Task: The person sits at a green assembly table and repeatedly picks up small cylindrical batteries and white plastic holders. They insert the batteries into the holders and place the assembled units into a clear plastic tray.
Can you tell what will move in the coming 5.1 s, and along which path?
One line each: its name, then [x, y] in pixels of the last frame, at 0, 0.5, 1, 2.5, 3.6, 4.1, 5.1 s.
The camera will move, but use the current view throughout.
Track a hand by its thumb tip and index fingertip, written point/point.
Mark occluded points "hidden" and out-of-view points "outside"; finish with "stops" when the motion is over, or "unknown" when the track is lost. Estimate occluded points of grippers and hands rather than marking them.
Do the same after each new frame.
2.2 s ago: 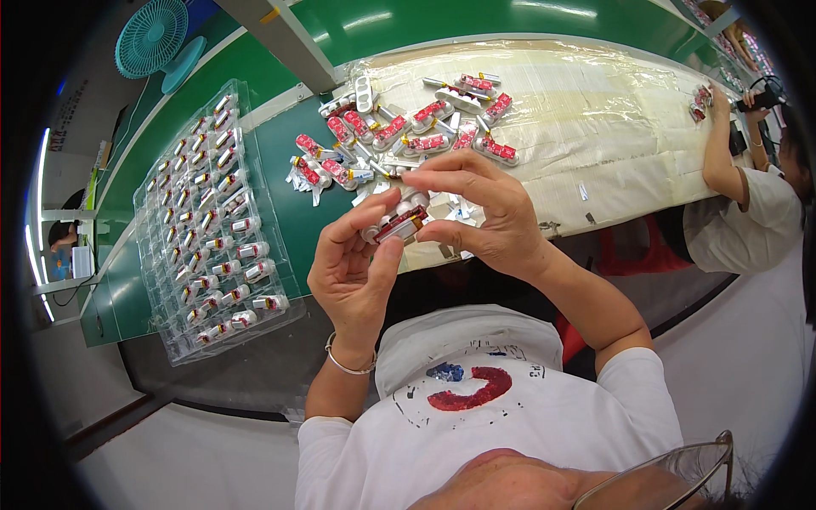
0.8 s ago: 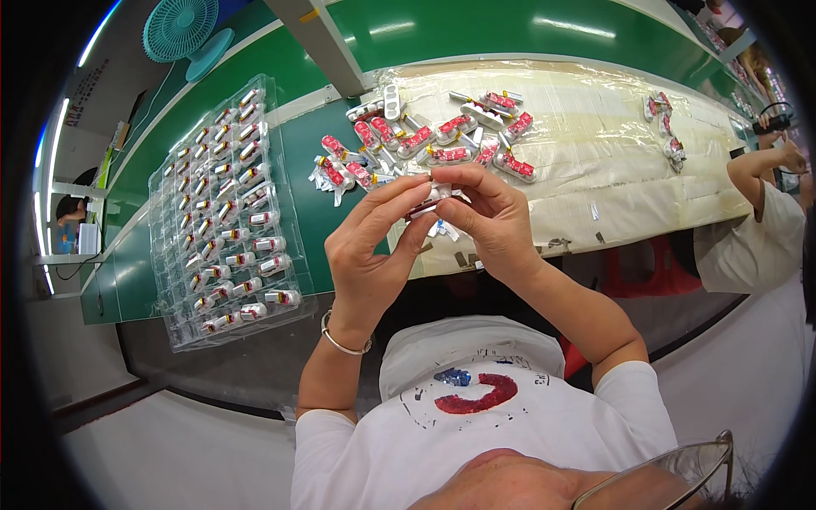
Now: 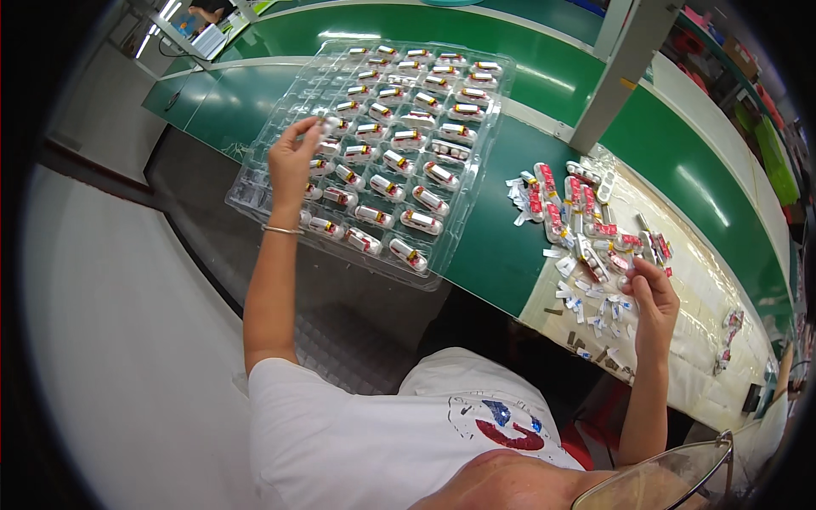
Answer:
white holder with red circuit board and battery: [621, 264] [621, 264] [625, 297] [558, 303] [547, 312] stops
left hand: [317, 128]/[317, 121] [289, 130]/[298, 120] [276, 133]/[281, 122] [592, 284]/[600, 276] [590, 302]/[588, 304] stops
right hand: [638, 279]/[635, 261] [669, 282]/[665, 270] [635, 312]/[649, 294] [608, 327]/[621, 303] [607, 315]/[611, 310] [606, 310]/[612, 313] [611, 313]/[617, 317]

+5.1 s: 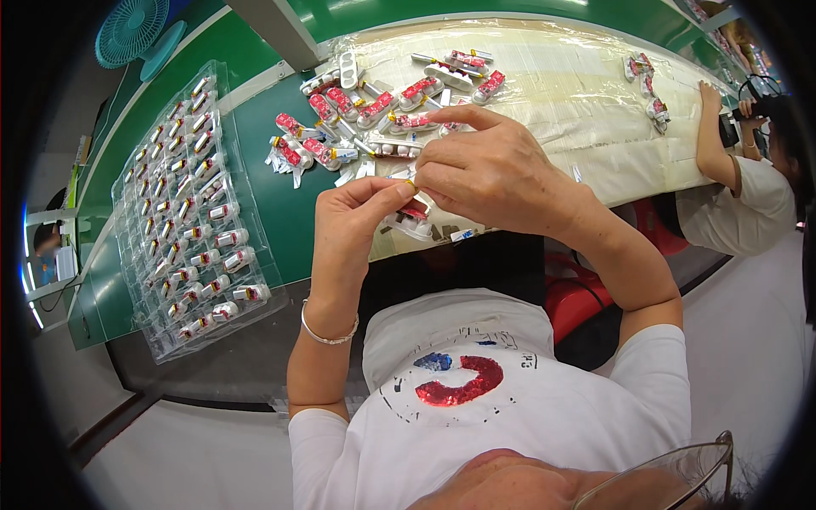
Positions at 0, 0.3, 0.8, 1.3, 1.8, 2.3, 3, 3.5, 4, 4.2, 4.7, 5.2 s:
white holder with red circuit board and battery: [413, 218] [413, 213] [402, 215] [401, 194] [385, 189] [385, 183] [377, 188] [379, 194] [378, 193] [378, 192] [373, 179] [388, 186]
left hand: [404, 187]/[413, 187] [409, 184]/[416, 183] [390, 189]/[407, 177] [385, 198]/[395, 155] [387, 203]/[369, 165] [390, 197]/[365, 163] [391, 201]/[367, 162] [394, 207]/[373, 166] [394, 205]/[377, 168] [393, 202]/[374, 167] [377, 193]/[362, 154] [357, 207]/[360, 176]
right hand: [438, 182]/[448, 182] [428, 173]/[441, 175] [463, 186]/[442, 171] [429, 184]/[418, 152] [431, 170]/[418, 153] [428, 169]/[416, 152] [409, 198]/[395, 170] [414, 202]/[389, 171] [415, 203]/[393, 175] [417, 201]/[396, 178] [406, 201]/[384, 169] [410, 211]/[395, 154]

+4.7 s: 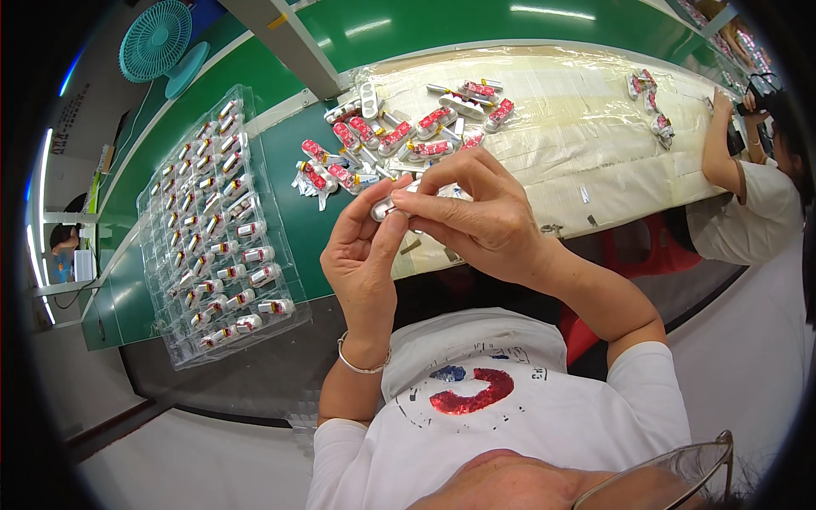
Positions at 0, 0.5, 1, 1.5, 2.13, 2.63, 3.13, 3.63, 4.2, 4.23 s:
white holder with red circuit board and battery: [394, 204] [408, 210] [407, 211] [403, 215] [410, 200] [409, 202] [413, 204] [415, 220] [362, 217] [337, 219]
left hand: [397, 216]/[383, 181] [379, 229]/[382, 201] [380, 231]/[383, 207] [391, 233]/[377, 199] [398, 214]/[400, 193] [387, 204]/[397, 189] [406, 217]/[399, 192] [420, 243]/[412, 210] [362, 234]/[359, 210] [333, 235]/[330, 213]
right hand: [424, 224]/[404, 195] [426, 233]/[413, 181] [421, 231]/[410, 187] [423, 239]/[412, 185] [420, 204]/[414, 185] [421, 193]/[415, 188] [422, 210]/[415, 188] [428, 232]/[415, 189] [430, 223]/[408, 184] [437, 207]/[417, 170]

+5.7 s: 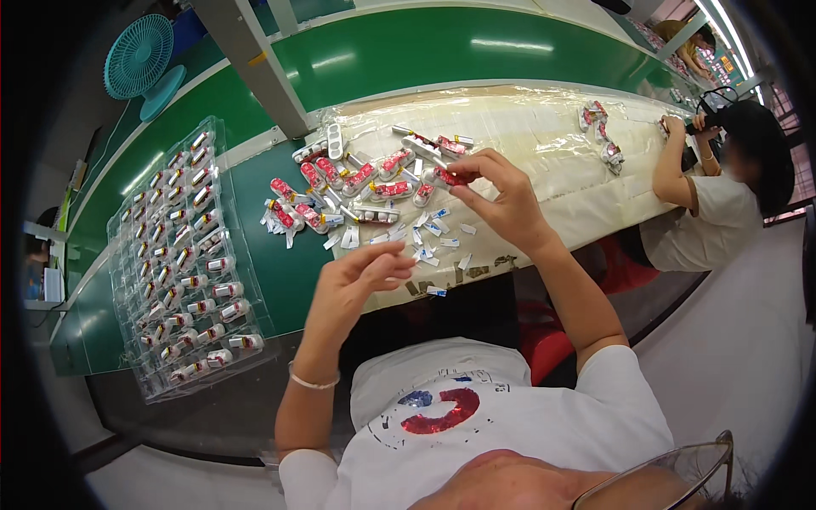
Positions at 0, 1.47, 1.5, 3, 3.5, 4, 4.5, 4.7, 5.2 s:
white holder with red circuit board and battery: [451, 177] [385, 279] [386, 278] [378, 272] [376, 269] [370, 242] [374, 244] [366, 249] [364, 257]
left hand: [370, 255]/[385, 245] [382, 251]/[392, 257] [382, 251]/[392, 257] [367, 245]/[382, 243] [362, 250]/[378, 229] [374, 257]/[363, 226] stops
right hand: [460, 191]/[455, 171] [411, 251]/[406, 247] [411, 250]/[407, 248] [418, 242]/[403, 229] [400, 241]/[392, 226] [409, 236]/[401, 216] [400, 250]/[393, 222] [398, 258]/[382, 233] [391, 265]/[378, 244]

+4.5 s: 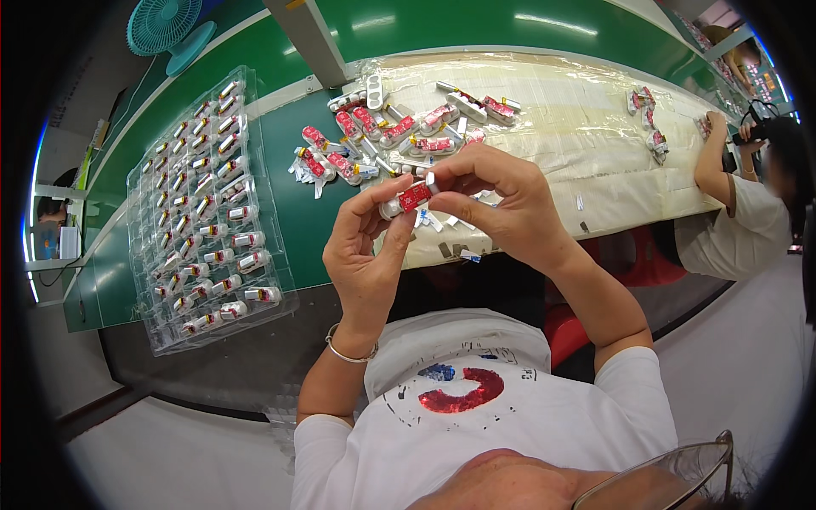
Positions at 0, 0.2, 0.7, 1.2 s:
white holder with red circuit board and battery: [411, 198] [402, 203] [399, 211] [401, 211]
right hand: [438, 207]/[433, 176] [435, 216]/[421, 187] [427, 223]/[415, 198] [429, 220]/[415, 199]

